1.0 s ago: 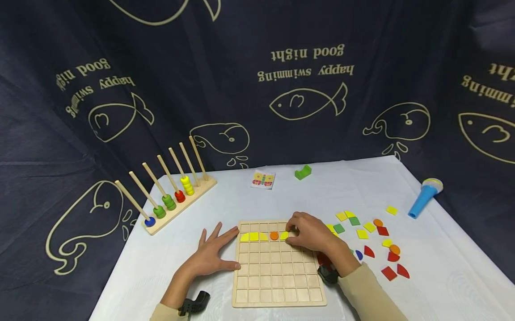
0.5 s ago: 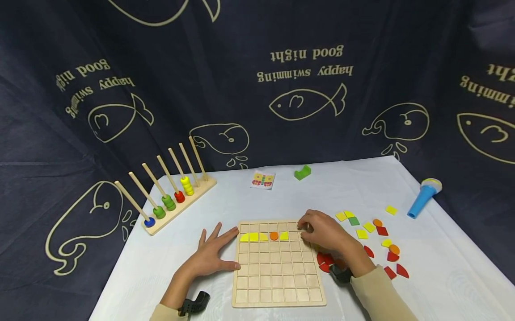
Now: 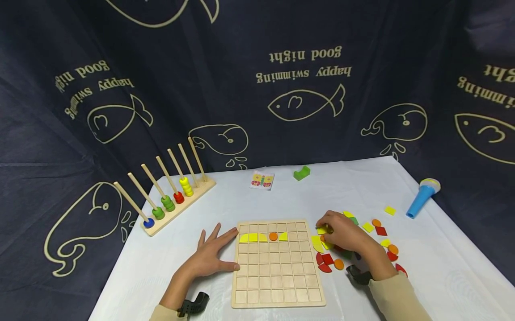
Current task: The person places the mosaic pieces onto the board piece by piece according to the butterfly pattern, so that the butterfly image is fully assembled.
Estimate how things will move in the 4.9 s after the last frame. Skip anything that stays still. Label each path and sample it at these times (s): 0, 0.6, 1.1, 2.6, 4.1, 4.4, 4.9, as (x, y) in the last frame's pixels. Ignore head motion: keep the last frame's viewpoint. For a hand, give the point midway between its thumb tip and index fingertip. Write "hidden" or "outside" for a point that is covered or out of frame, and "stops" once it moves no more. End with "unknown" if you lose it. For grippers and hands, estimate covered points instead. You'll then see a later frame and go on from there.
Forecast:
yellow square tile: (322, 231) (318, 229) (315, 227) (293, 236) stops
right hand: (321, 234) (318, 231) (315, 230) (293, 238) (316, 245) (319, 243) (323, 250)

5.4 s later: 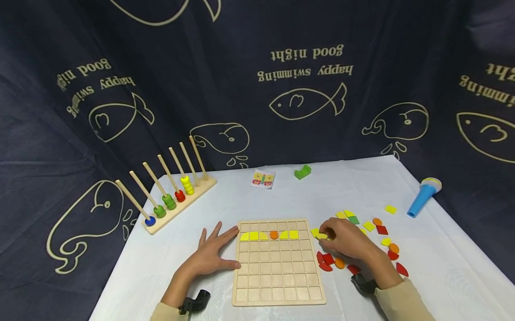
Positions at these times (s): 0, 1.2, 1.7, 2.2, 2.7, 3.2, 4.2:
yellow quarter-circle tile: (321, 236) (303, 235) stops
yellow square tile: (315, 232) (315, 232) (315, 232) (320, 232) (298, 234) (278, 240) (248, 243)
right hand: (321, 240) (309, 236) (320, 235) (322, 235) (302, 237) (282, 242) (252, 246)

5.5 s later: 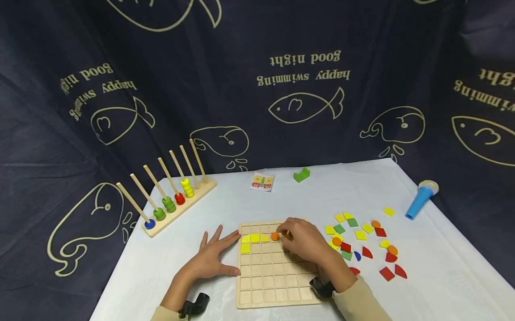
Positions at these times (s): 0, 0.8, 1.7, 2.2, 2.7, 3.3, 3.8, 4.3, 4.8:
orange round tile: (336, 242) (336, 238) (324, 237) (302, 238) (284, 238) (266, 241) (254, 249) stops
right hand: (281, 238) (331, 241) (323, 239) (302, 240) (284, 242) (264, 243) (255, 251) stops

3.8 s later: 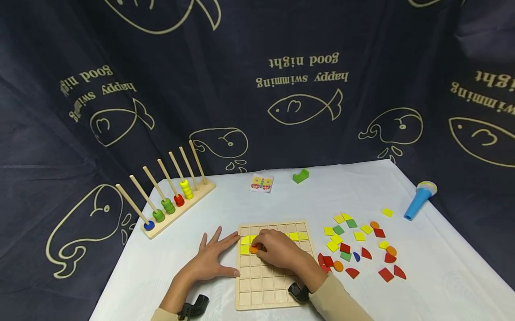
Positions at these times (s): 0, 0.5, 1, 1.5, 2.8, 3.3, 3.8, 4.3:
yellow square tile: (328, 232) (328, 232) (328, 232) (328, 232) (327, 234) (312, 233) (290, 238) (272, 242)
right hand: (255, 252) (253, 253) (256, 252) (260, 251) (329, 237) (314, 236) (292, 240) (274, 244)

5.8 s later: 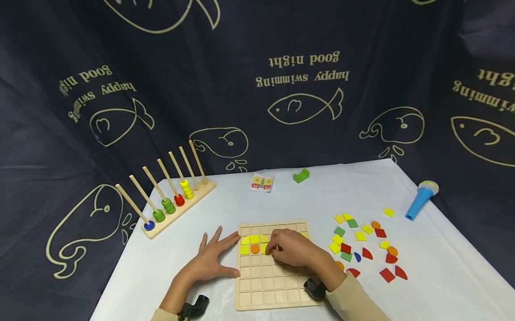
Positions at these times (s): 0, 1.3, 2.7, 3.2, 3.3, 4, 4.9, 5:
green square tile: (340, 232) (342, 233) (301, 239) (282, 244) (280, 245) (277, 247) stops
right hand: (270, 254) (343, 236) (301, 241) (281, 246) (279, 246) (282, 245) (339, 221) (341, 223)

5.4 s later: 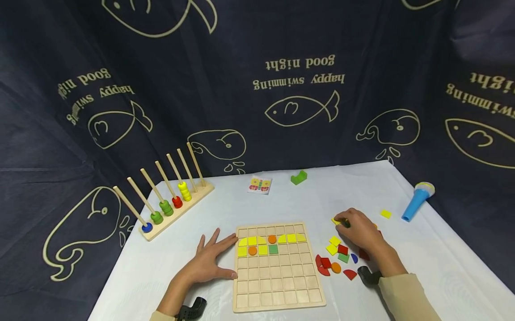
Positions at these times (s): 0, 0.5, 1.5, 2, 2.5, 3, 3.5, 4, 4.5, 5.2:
yellow square tile: (336, 222) (333, 226) (297, 244) (283, 251) stops
orange round tile: (336, 267) (336, 267) (336, 267) (336, 267) (336, 267) (336, 267) (336, 267) (336, 266) (337, 267) (316, 253)
right hand: (338, 225) (335, 228) (298, 245) (284, 252) (283, 251) (291, 250) (317, 243) (334, 267) (337, 272) (317, 257)

